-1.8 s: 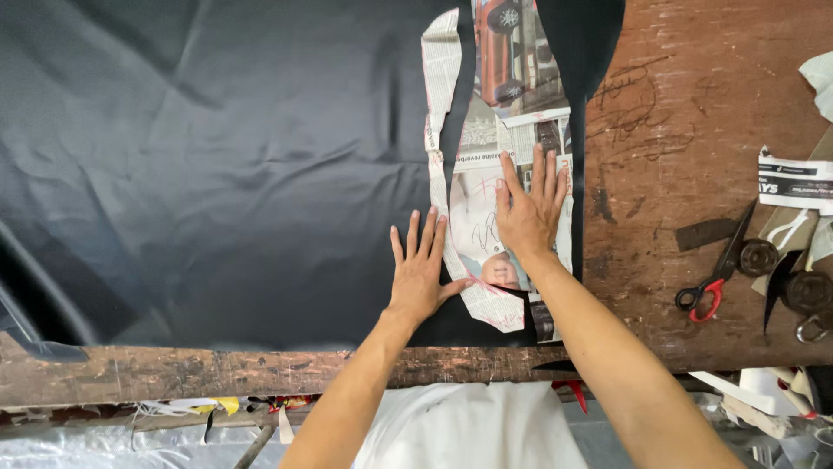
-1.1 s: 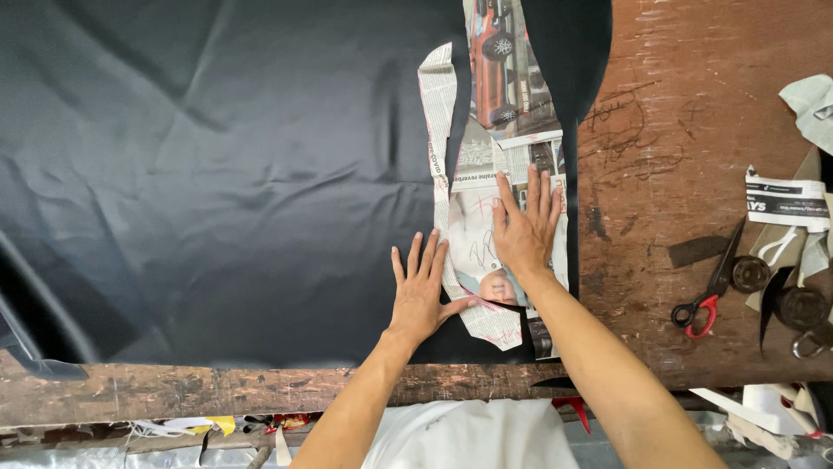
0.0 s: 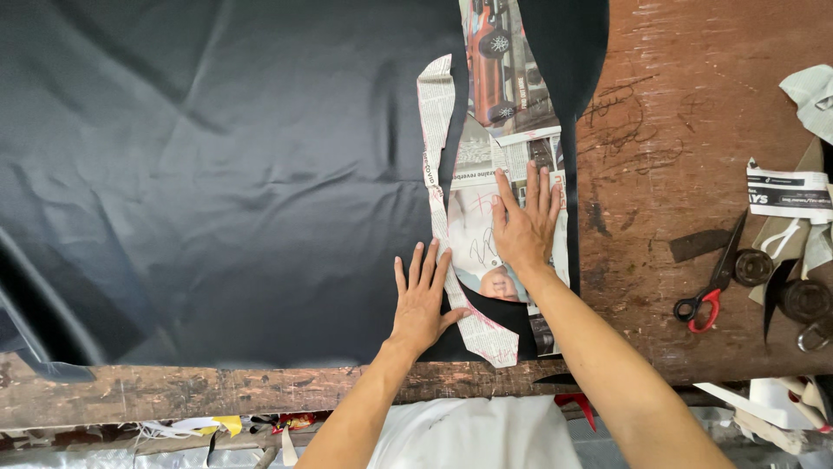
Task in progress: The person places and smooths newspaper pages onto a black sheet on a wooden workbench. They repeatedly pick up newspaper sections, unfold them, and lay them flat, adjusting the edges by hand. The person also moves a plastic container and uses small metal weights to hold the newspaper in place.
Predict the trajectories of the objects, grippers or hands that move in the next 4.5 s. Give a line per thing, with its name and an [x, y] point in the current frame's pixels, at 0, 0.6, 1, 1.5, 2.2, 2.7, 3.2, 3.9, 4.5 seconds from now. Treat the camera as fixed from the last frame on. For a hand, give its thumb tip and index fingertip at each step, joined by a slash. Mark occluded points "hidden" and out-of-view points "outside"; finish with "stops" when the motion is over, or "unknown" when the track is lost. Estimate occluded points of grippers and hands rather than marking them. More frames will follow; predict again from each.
left hand: [471, 314]/[446, 250] [470, 315]/[447, 252] [472, 311]/[445, 251] [470, 298]/[446, 251] [448, 225]/[437, 173] [454, 213]/[449, 163] [450, 219]/[457, 168] [454, 228]/[459, 167] [452, 229]/[452, 158]

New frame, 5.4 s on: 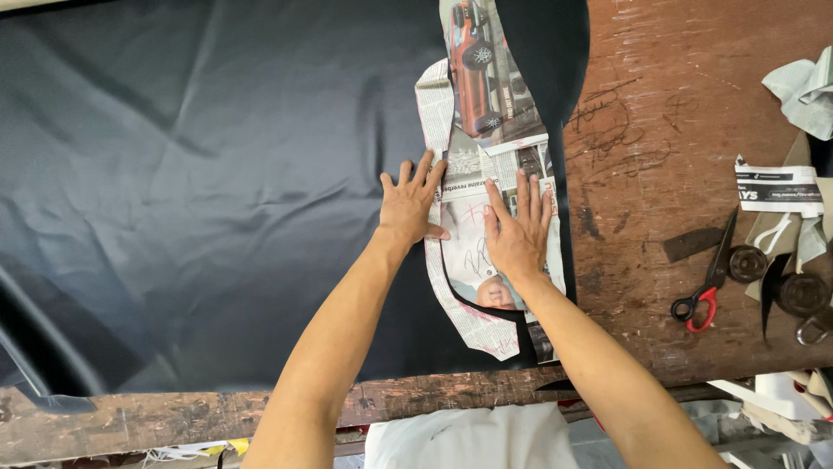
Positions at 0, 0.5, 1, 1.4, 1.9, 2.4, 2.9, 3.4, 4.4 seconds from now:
left hand: [442, 244]/[442, 162] [442, 244]/[441, 155] [441, 247]/[435, 143] [439, 246]/[434, 141] [440, 246]/[436, 139] [446, 176]/[437, 134] [447, 178]/[434, 128] [451, 273]/[441, 236] [492, 336]/[492, 309]

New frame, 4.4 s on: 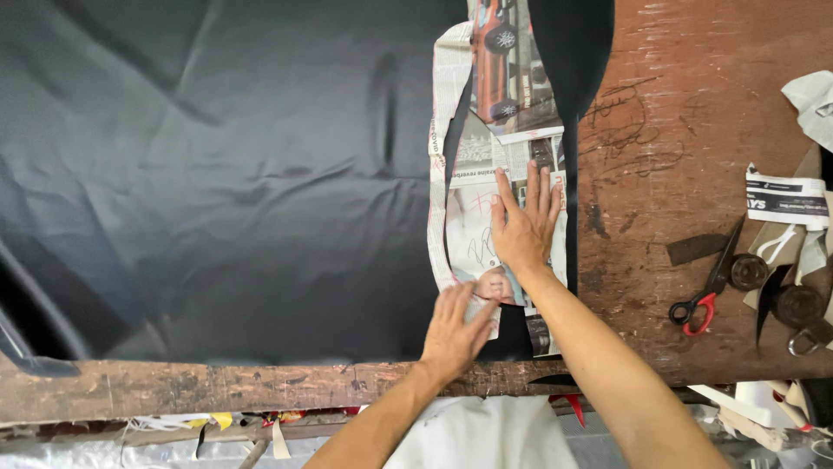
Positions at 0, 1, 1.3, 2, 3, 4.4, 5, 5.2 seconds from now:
narrow curved newspaper pattern strip: [437, 189] [437, 200] [436, 200] [436, 199] [436, 198] [438, 200] [454, 198] [454, 198]
left hand: [490, 326]/[493, 298] [501, 334]/[499, 299] [502, 333]/[500, 297] [500, 331]/[507, 298] [501, 328]/[509, 295] [502, 330]/[510, 297] [513, 337]/[525, 304] [530, 347]/[536, 319]
right hand: [496, 201]/[499, 170] [496, 200]/[499, 169] [496, 200]/[499, 170] [495, 198]/[498, 168] [495, 196]/[498, 165] [499, 198]/[501, 167] [538, 198]/[548, 166] [529, 218]/[539, 185]

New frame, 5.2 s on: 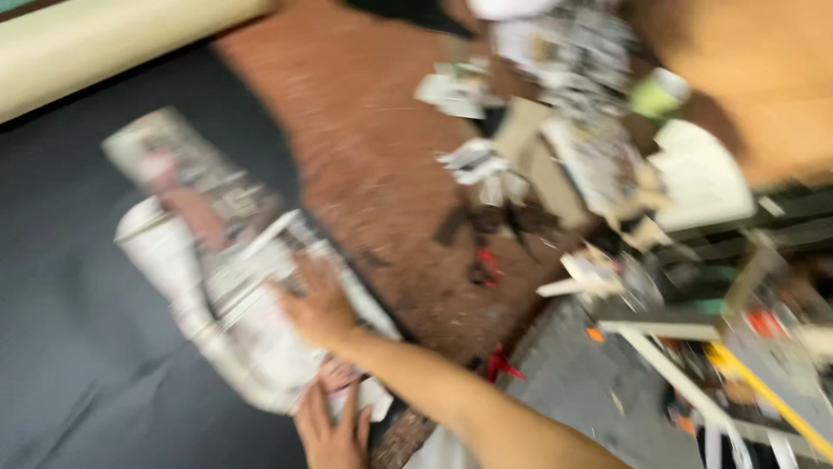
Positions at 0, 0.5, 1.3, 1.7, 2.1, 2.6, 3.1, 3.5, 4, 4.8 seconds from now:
left hand: [368, 406]/[352, 382] [375, 396]/[358, 373] [362, 410]/[347, 380] [348, 416]/[332, 386] [348, 413]/[332, 384] [344, 417]/[328, 387] [343, 416]/[327, 386] [342, 415]/[325, 384] [352, 402]/[334, 376] [355, 363]/[343, 341]
right hand: [280, 314]/[264, 285] [287, 298]/[271, 269] [272, 313]/[255, 286] [257, 320]/[239, 294] [255, 319]/[236, 293] [251, 320]/[234, 293] [250, 319]/[232, 292] [249, 318]/[230, 293] [256, 313]/[238, 286] [421, 310]/[407, 305]

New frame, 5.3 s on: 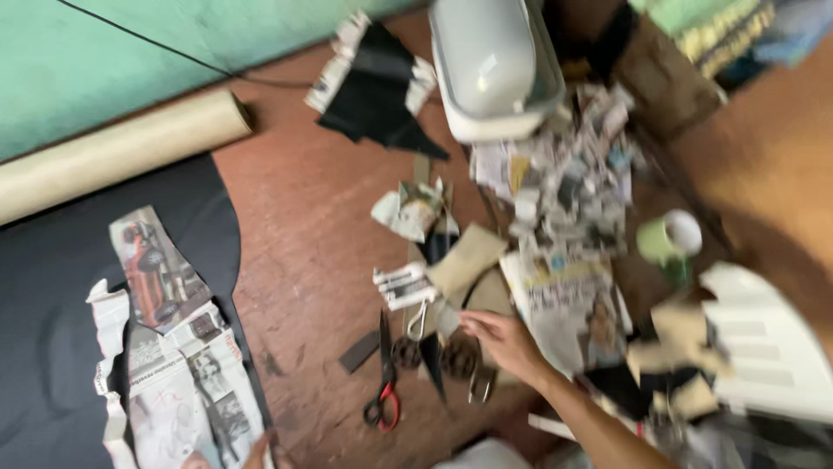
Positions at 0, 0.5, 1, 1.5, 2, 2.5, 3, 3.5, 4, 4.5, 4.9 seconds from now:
plastic container with translucent lid: [495, 63] [495, 63] [523, 68] [526, 67] [530, 60] [565, 28] stops
newspaper piece with pinkish photo and white border: [501, 167] [501, 167] [501, 167] [547, 177] [563, 162] [605, 150] [607, 166] [605, 172] [609, 150] [612, 154] [599, 163]
newspaper piece with greenish photos: hidden hidden hidden hidden hidden [553, 162] [553, 166] [561, 161] [606, 161] [604, 174] [599, 184]
left hand: [343, 447]/[340, 425] [433, 366]/[432, 350] [513, 206]/[507, 207] [530, 180]/[521, 185] [564, 191]/[559, 168] [615, 205]/[615, 177] [532, 181]/[512, 170] [536, 180]/[532, 179] [620, 204]/[616, 180] [545, 183]/[526, 164] [503, 172]/[487, 155]
right hand: [471, 326]/[461, 315] [565, 258]/[553, 251] [579, 97]/[568, 114] [555, 92]/[537, 111] [557, 90]/[545, 113] [608, 158]/[610, 141] [622, 177]/[618, 164] [622, 182]/[618, 171] [642, 164]/[622, 163] [618, 187]/[615, 177] [615, 195]/[609, 193]

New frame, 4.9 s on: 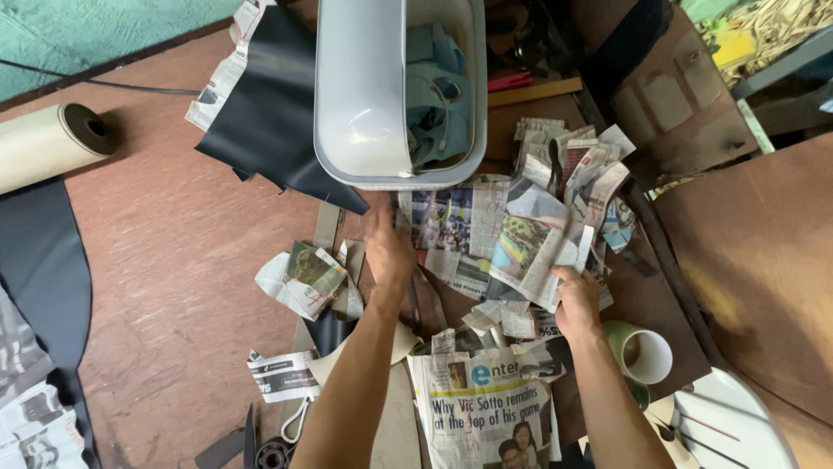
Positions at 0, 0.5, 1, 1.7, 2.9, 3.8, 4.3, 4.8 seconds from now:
newspaper piece with pinkish photo and white border: [547, 219] [546, 220] [547, 217] [521, 237] [499, 238] [520, 236] [519, 237] [451, 239]
newspaper piece with greenish photos: [534, 255] [534, 260] [533, 256] [460, 238] [441, 241] [454, 240] [449, 268] [326, 341]
left hand: [406, 226]/[386, 201] [396, 237]/[390, 234] [413, 252]/[401, 233] [462, 263]/[453, 242] [406, 244]/[398, 228] [449, 248]/[420, 209] [440, 232]/[437, 231] [278, 369]/[290, 351]
right hand: [557, 268]/[553, 261] [555, 268]/[553, 255] [551, 263]/[550, 253] [541, 243]/[523, 242] [525, 244]/[514, 242] [553, 245]/[543, 244] [557, 243]/[549, 237] [570, 259]/[573, 246]

